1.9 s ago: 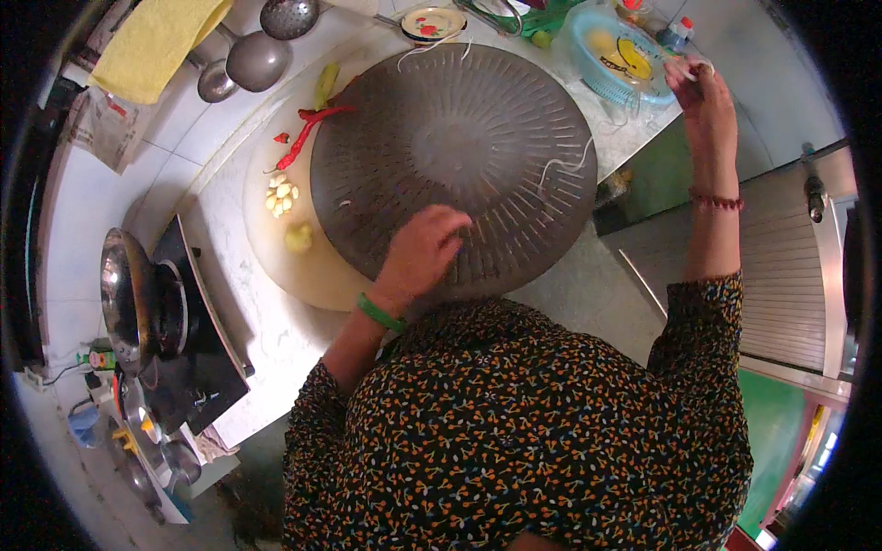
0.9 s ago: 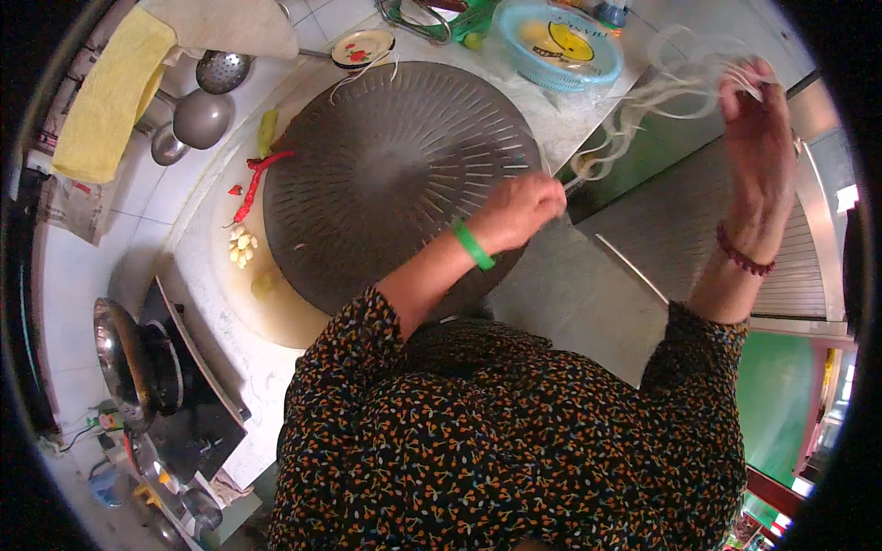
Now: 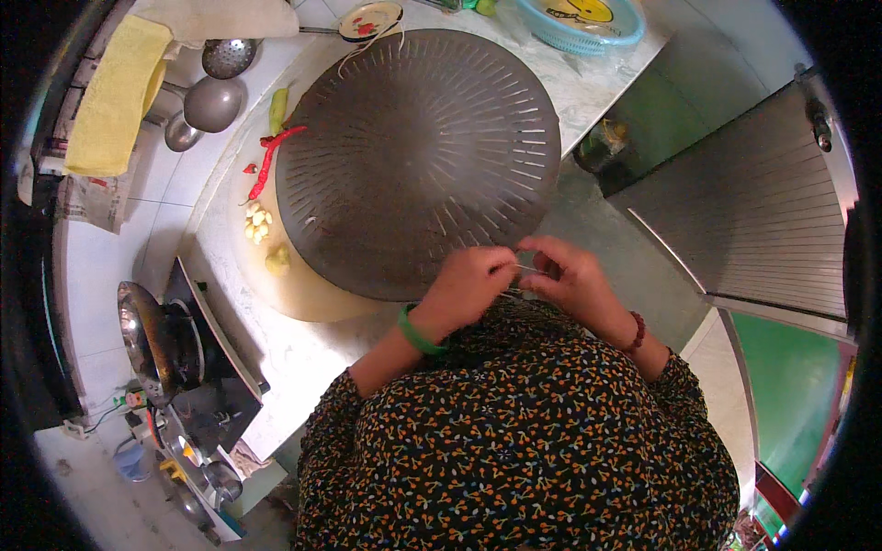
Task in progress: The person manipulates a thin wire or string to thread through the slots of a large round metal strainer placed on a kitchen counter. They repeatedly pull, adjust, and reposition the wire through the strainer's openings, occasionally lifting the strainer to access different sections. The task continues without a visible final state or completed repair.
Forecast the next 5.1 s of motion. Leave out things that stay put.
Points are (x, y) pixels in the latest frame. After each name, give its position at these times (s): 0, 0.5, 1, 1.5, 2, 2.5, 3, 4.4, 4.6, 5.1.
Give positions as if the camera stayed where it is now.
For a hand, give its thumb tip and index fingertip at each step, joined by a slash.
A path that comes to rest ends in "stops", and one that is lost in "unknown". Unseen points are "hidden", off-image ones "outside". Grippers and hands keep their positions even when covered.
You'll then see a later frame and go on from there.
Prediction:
thin white string: (521, 269) (513, 253) (512, 260) (541, 245) (520, 261) (516, 262) (507, 270) (508, 265) (516, 259) (519, 251)
left hand: (513, 271)/(514, 270) (493, 255)/(491, 256) (501, 257)/(496, 256) (471, 230)/(475, 215) (483, 234)/(486, 212) (484, 234)/(487, 212) (484, 233)/(488, 211) (503, 222)/(505, 206) (507, 221)/(507, 208) (512, 206)/(510, 202)
right hand: (527, 281)/(527, 252) (533, 260)/(533, 261) (521, 266)/(526, 261) (545, 249)/(545, 249) (516, 245)/(505, 232) (513, 235)/(503, 228) (517, 233)/(510, 222) (509, 223)/(503, 217) (511, 224)/(506, 218) (517, 216)/(514, 210)

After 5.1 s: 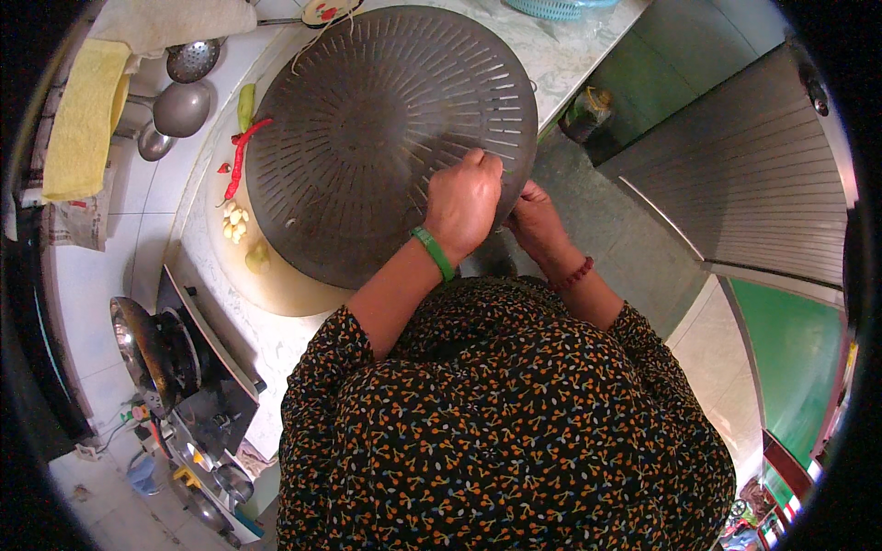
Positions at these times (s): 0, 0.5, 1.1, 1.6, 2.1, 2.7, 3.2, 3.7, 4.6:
thin white string: (502, 227) (496, 233) (499, 225) (496, 233) (529, 241) (516, 229) (501, 229) (505, 229) (506, 223)
left hand: (490, 181)/(487, 176) (485, 176)/(481, 173) (487, 187)/(490, 173) (485, 180)/(490, 170) (524, 223)/(526, 215) (502, 198)/(499, 193) (487, 194)/(489, 177) stops
right hand: (497, 190)/(493, 185) (504, 190)/(497, 183) (499, 189)/(491, 180) (509, 194)/(503, 191) (531, 227)/(529, 223) (536, 213)/(536, 215) (511, 195)/(508, 194) (501, 191)/(491, 182) (503, 190)/(495, 181)

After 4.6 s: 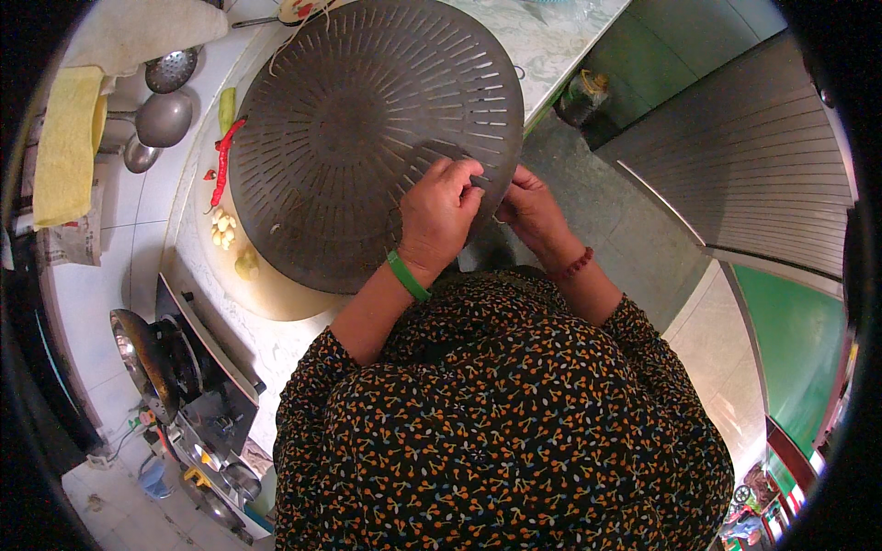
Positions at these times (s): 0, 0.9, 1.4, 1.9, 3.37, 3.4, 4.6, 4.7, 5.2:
thin white string: (496, 218) (491, 223) (498, 212) (484, 161) (475, 224) (476, 224) (463, 247) (463, 244) (451, 240)
left hand: (475, 189)/(477, 169) (483, 178)/(479, 171) (490, 164)/(490, 154) (463, 141)/(465, 145) (411, 250)/(403, 232) (413, 250)/(406, 231) (415, 230)/(411, 218) (412, 219)/(407, 214) (392, 208)/(393, 193)
right hand: (493, 183)/(484, 174) (487, 177)/(481, 169) (495, 167)/(488, 156) (511, 179)/(508, 178) (490, 228)/(491, 227) (490, 225)/(492, 224) (480, 248)/(478, 239) (481, 246)/(479, 237) (464, 244)/(464, 235)

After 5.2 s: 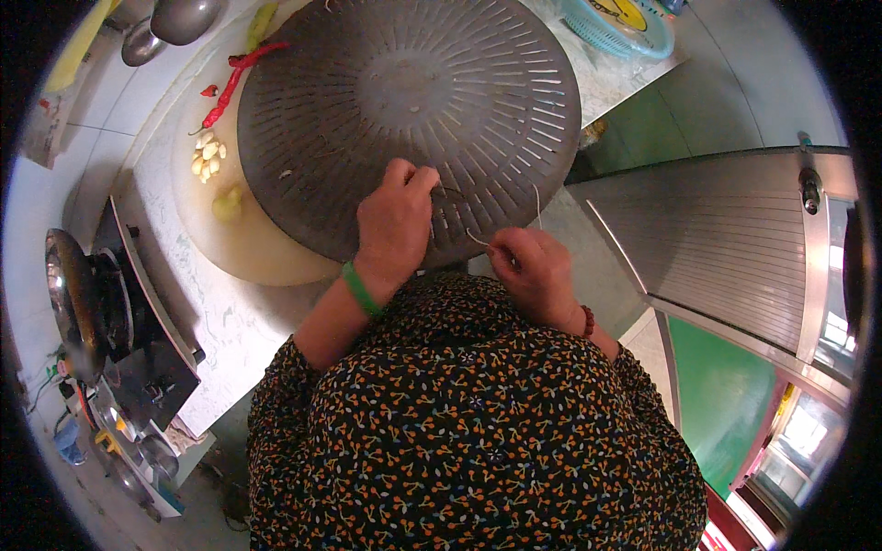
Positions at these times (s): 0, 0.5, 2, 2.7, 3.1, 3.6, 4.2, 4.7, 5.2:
large round slotted metal strainer: (408, 113) (442, 112) (444, 99) (435, 95) stops
thin white string: (484, 244) (518, 249) (486, 245) (478, 236) (506, 219) (557, 181) (547, 202) (542, 209) (529, 187)
left hand: (424, 193)/(431, 179) (457, 328)/(467, 314) (478, 248)/(489, 260) (461, 239)/(478, 242) (448, 233)/(467, 240) (451, 229)/(462, 241) (460, 288)/(476, 265) (527, 199)/(530, 205) (510, 201)/(515, 205)
right hand: (495, 251)/(501, 242) (525, 258)/(529, 250) (498, 254)/(506, 248) (480, 242)/(490, 236) (509, 215)/(514, 217) (559, 187)/(560, 176) (557, 206)/(563, 207) (534, 226)/(544, 222) (582, 183)/(585, 173)

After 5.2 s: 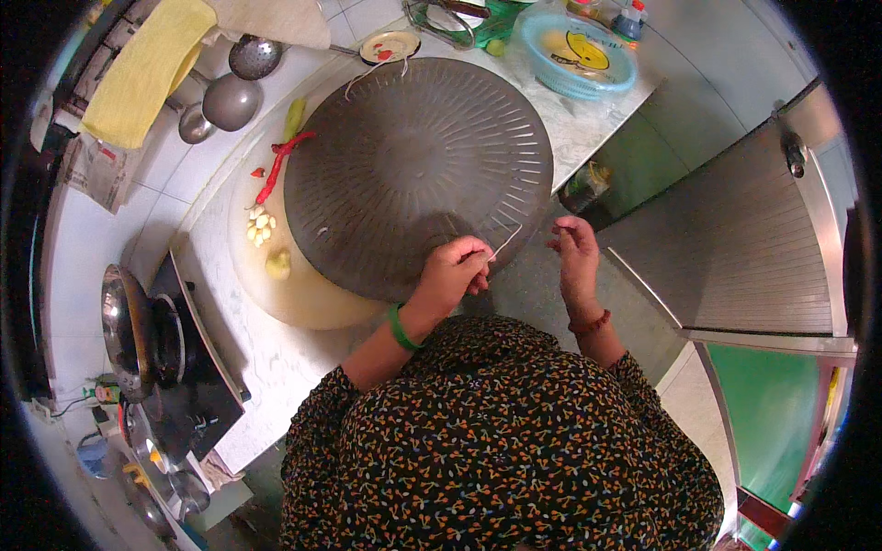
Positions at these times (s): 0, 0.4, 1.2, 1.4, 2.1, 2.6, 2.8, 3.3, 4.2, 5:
thin white string: (504, 242) (500, 239) (506, 273) (504, 250) (495, 283) (486, 278) stops
left hand: (485, 256)/(491, 259) (481, 248)/(487, 247) (506, 220)/(506, 215) (497, 220)/(498, 217) (496, 236)/(497, 223) (493, 237)/(495, 223) stops
right hand: (556, 231)/(556, 221) (522, 230)/(517, 231) (523, 230)/(517, 220) (529, 238)/(524, 236) (511, 241)/(505, 237) (515, 242)/(507, 240) (511, 241)/(503, 238) (508, 244)/(500, 241) (500, 242)/(496, 240) (498, 237)/(496, 234)

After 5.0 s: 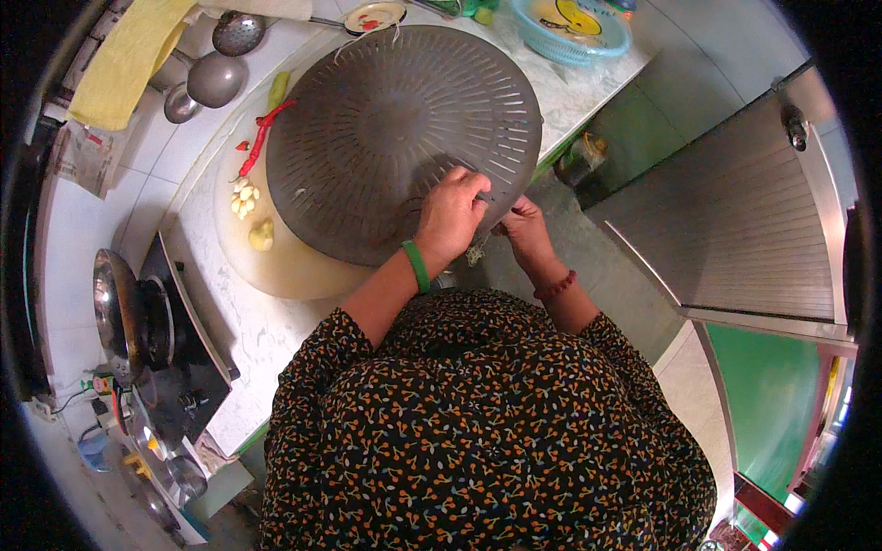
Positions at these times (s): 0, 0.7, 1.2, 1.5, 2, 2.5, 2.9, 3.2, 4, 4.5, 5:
thin white string: (475, 253) (478, 248) (472, 253) (476, 253) (480, 250) (475, 250) (505, 240) (522, 237) (513, 252) (511, 235) (502, 256)
left hand: (481, 204)/(484, 189) (485, 196)/(482, 191) (484, 194)/(483, 190) (479, 191)/(478, 188) (486, 197)/(483, 195) (482, 195)/(480, 190) (483, 196)/(483, 192) (509, 225)/(512, 211) (500, 214)/(498, 209) (503, 230)/(497, 231) (479, 210)/(483, 198)
right hand: (492, 205)/(490, 202) (493, 206)/(490, 198) (491, 208)/(487, 199) (490, 206)/(487, 197) (490, 206)/(486, 197) (491, 206)/(488, 193) (492, 206)/(489, 196) (526, 228)/(523, 227) (522, 229)/(518, 229) (507, 241)/(510, 234) (507, 222)/(506, 220)

